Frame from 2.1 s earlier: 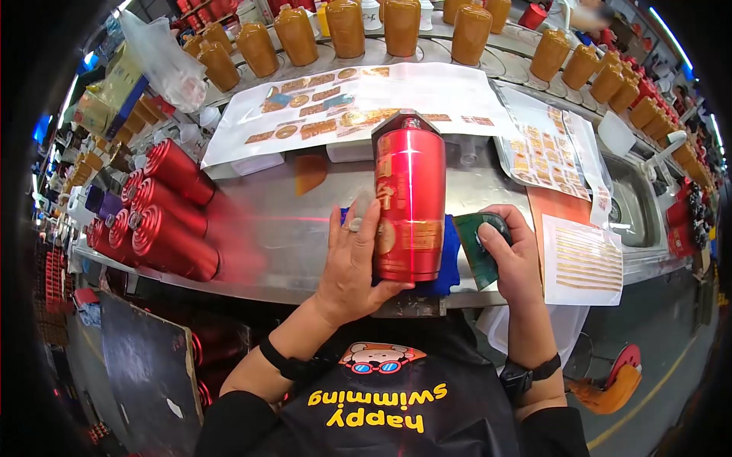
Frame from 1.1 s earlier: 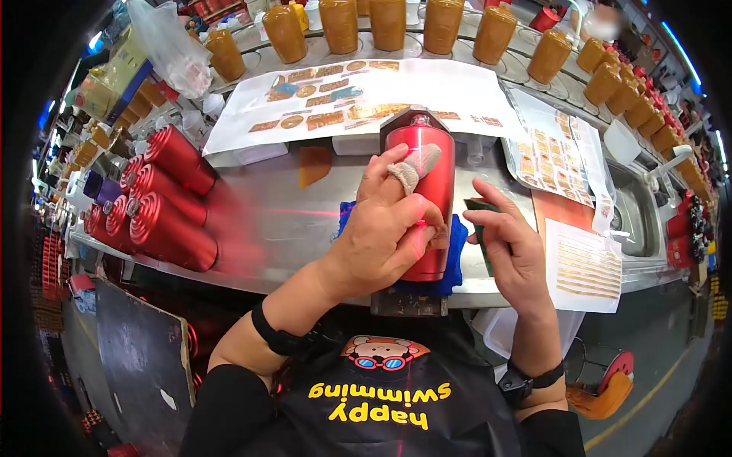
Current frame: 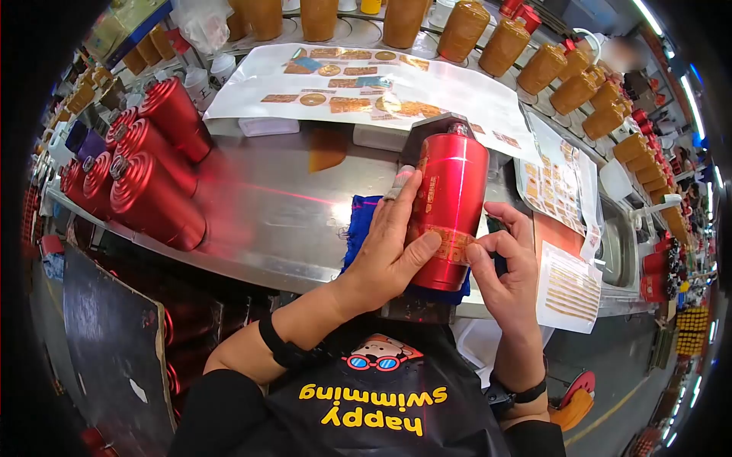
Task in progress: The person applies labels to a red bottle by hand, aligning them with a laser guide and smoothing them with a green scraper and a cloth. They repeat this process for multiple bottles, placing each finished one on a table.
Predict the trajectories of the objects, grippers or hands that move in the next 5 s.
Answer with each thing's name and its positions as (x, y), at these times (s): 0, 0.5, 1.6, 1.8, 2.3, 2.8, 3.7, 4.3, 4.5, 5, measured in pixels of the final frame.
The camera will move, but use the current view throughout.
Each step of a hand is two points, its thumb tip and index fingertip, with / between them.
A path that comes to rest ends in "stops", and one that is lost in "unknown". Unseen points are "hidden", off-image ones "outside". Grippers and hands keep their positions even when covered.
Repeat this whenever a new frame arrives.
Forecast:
green scraper: (498, 258) (498, 258) (492, 257) (473, 305) (473, 296) (469, 299) (477, 260) (492, 220) (503, 219) (494, 248)
left hand: (438, 241)/(413, 174) (437, 237)/(415, 174) (432, 282)/(461, 237) (428, 277)/(444, 218) (412, 284)/(430, 250) (427, 284)/(421, 214) (429, 284)/(410, 201) (433, 286)/(409, 195) (434, 287)/(405, 194) (428, 260)/(403, 186)
right hand: (472, 250)/(475, 252) (472, 251)/(476, 252) (495, 250)/(500, 236) (474, 296)/(479, 277) (474, 303)/(480, 287) (466, 296)/(474, 277) (479, 249)/(486, 232) (477, 224)/(483, 213) (483, 226)/(487, 211) (485, 237)/(487, 226)

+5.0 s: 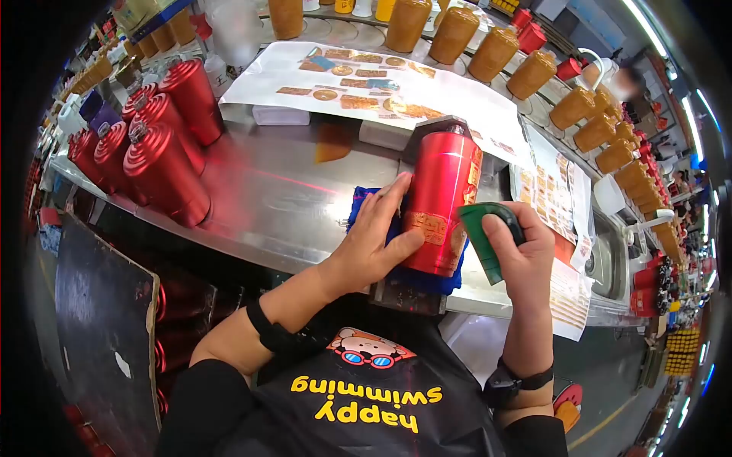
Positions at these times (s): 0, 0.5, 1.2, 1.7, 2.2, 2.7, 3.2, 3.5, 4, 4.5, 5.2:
green scraper: (486, 236) (458, 259) (469, 248) (471, 240) (483, 251) (484, 260) (489, 279) (492, 271) (458, 277) (460, 266) (469, 255)
left hand: (424, 243)/(404, 177) (419, 279)/(407, 190) (433, 279)/(421, 192) (429, 278)/(408, 186) (426, 274)/(416, 196) (429, 278)/(419, 202) (420, 275)/(426, 216) (414, 262)/(444, 256) (411, 240)/(406, 196) (419, 278)/(426, 226) (417, 263)/(415, 189)
right hand: (478, 225)/(480, 216) (450, 266)/(447, 245) (474, 230)/(482, 221) (470, 219)/(474, 206) (481, 240)/(487, 230) (489, 253)/(495, 243) (476, 287)/(487, 269) (481, 277)/(493, 260) (460, 301)/(459, 282) (467, 254)/(470, 247) (475, 237)/(477, 224)

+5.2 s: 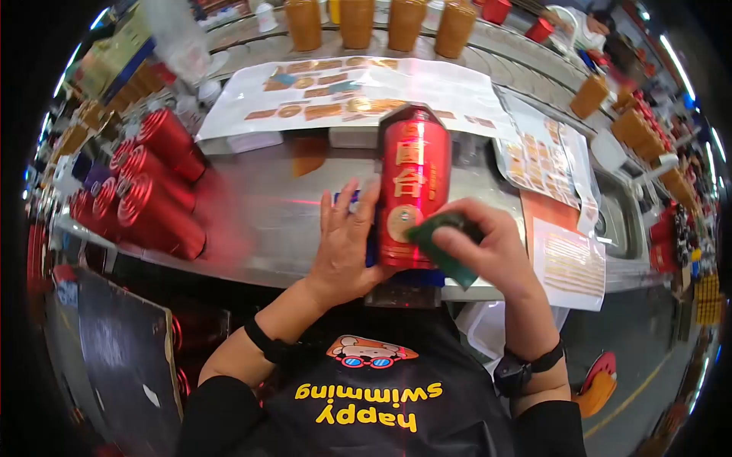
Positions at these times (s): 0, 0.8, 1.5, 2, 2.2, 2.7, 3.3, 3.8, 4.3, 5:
green scraper: (445, 242) (445, 183) (410, 300) (446, 253) (462, 252) (471, 237) (460, 243) (467, 238) (473, 246) (457, 244)
left hand: (400, 258)/(377, 185) (408, 270)/(372, 186) (413, 272)/(374, 184) (406, 264)/(401, 214) (402, 264)/(377, 208) (409, 265)/(376, 200) (403, 265)/(368, 196) (400, 266)/(361, 200) (436, 301)/(441, 234) (397, 268)/(366, 212)
right hand: (448, 223)/(449, 208) (425, 190)/(430, 175) (437, 292)/(420, 272) (448, 240)/(450, 234) (464, 236)/(462, 238) (473, 223)/(468, 228) (465, 227)/(464, 231) (444, 261)/(455, 237) (483, 227)/(477, 231) (465, 226)/(460, 233)

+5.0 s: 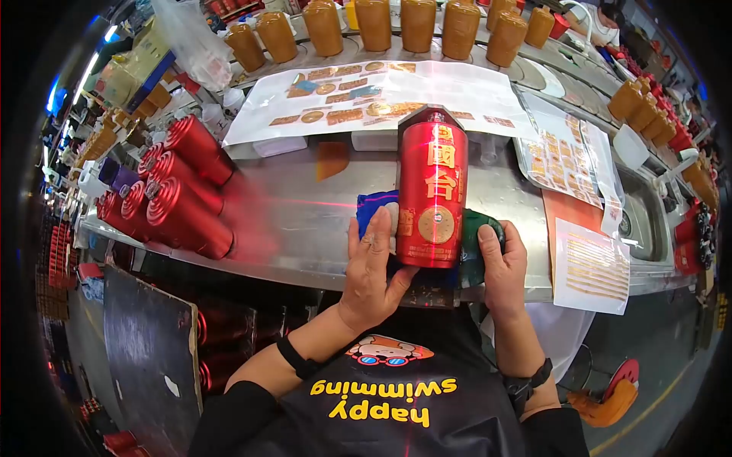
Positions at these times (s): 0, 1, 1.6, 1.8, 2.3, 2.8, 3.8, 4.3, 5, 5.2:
green scraper: (476, 244) (415, 269) (470, 243) (582, 242) hidden hidden (472, 253) (476, 256) (479, 261) (479, 262)
thin gold label strip: hidden hidden hidden hidden (601, 298) (569, 277) (429, 259) stops
left hand: (416, 267)/(384, 213) (415, 262)/(388, 198) (428, 268)/(400, 194) (437, 270)/(402, 194) (425, 263)/(394, 196) (426, 261)/(399, 194) (402, 254)/(392, 248) (411, 255)/(391, 239) (409, 254)/(390, 234) (407, 253)/(389, 233)
right hand: (483, 226)/(479, 233) (420, 265)/(421, 245) (472, 252)/(476, 228) (575, 265)/(567, 244) (594, 306)/(596, 290) (575, 292)/(578, 292) (447, 264)/(455, 262) (451, 265)/(461, 264) unknown

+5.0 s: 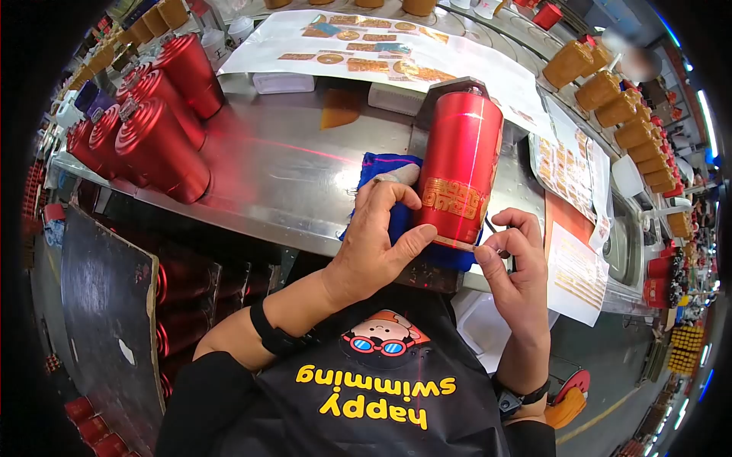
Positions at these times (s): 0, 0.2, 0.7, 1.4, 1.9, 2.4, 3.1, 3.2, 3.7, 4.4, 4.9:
green scraper: (502, 251) (503, 252) (494, 231) (515, 257) (515, 259) (519, 260) (516, 261) (517, 260) (523, 261) (516, 262) (515, 261)
thin gold label strip: (455, 243) (455, 243) (463, 245) (478, 251) (474, 249) (480, 250) (477, 251) (475, 250) (480, 250) (472, 249) (473, 249)
left hand: (431, 230)/(411, 203) (429, 229)/(410, 202) (416, 258)/(430, 256) (445, 271)/(459, 271) (440, 269)/(456, 269) (445, 270)/(462, 270) (444, 268)/(461, 268) (441, 267)/(455, 268) (447, 268)/(462, 273) (436, 266)/(452, 266) (440, 266)/(459, 268)

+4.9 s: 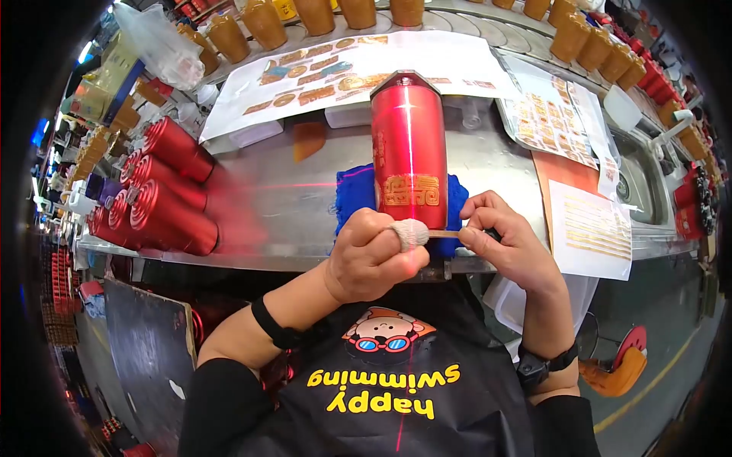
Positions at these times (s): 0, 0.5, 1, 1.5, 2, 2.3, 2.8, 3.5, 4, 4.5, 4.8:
green scraper: (492, 233) (487, 231) (484, 231) (482, 230) (480, 230) (481, 230) (478, 231) (490, 228) (458, 253) stops
thin gold label strip: (440, 233) (443, 233) (444, 232) (439, 232) (435, 232) (442, 232) (441, 232) (413, 233) (396, 231) stops
left hand: (412, 258)/(423, 255) (418, 259)/(429, 260) (416, 256)/(428, 255) (416, 258)/(428, 252) (414, 258)/(424, 252) (420, 255)/(432, 253) (420, 257)/(432, 254) (400, 235)/(380, 192) (411, 225)/(383, 173) stops
right hand: (461, 236)/(471, 240) (457, 234)/(466, 238) (453, 234)/(462, 238) (451, 233)/(460, 235) (449, 233)/(460, 237) (449, 233)/(458, 237) (447, 235)/(459, 236) (488, 217)/(481, 187) (460, 238)/(452, 219) stops

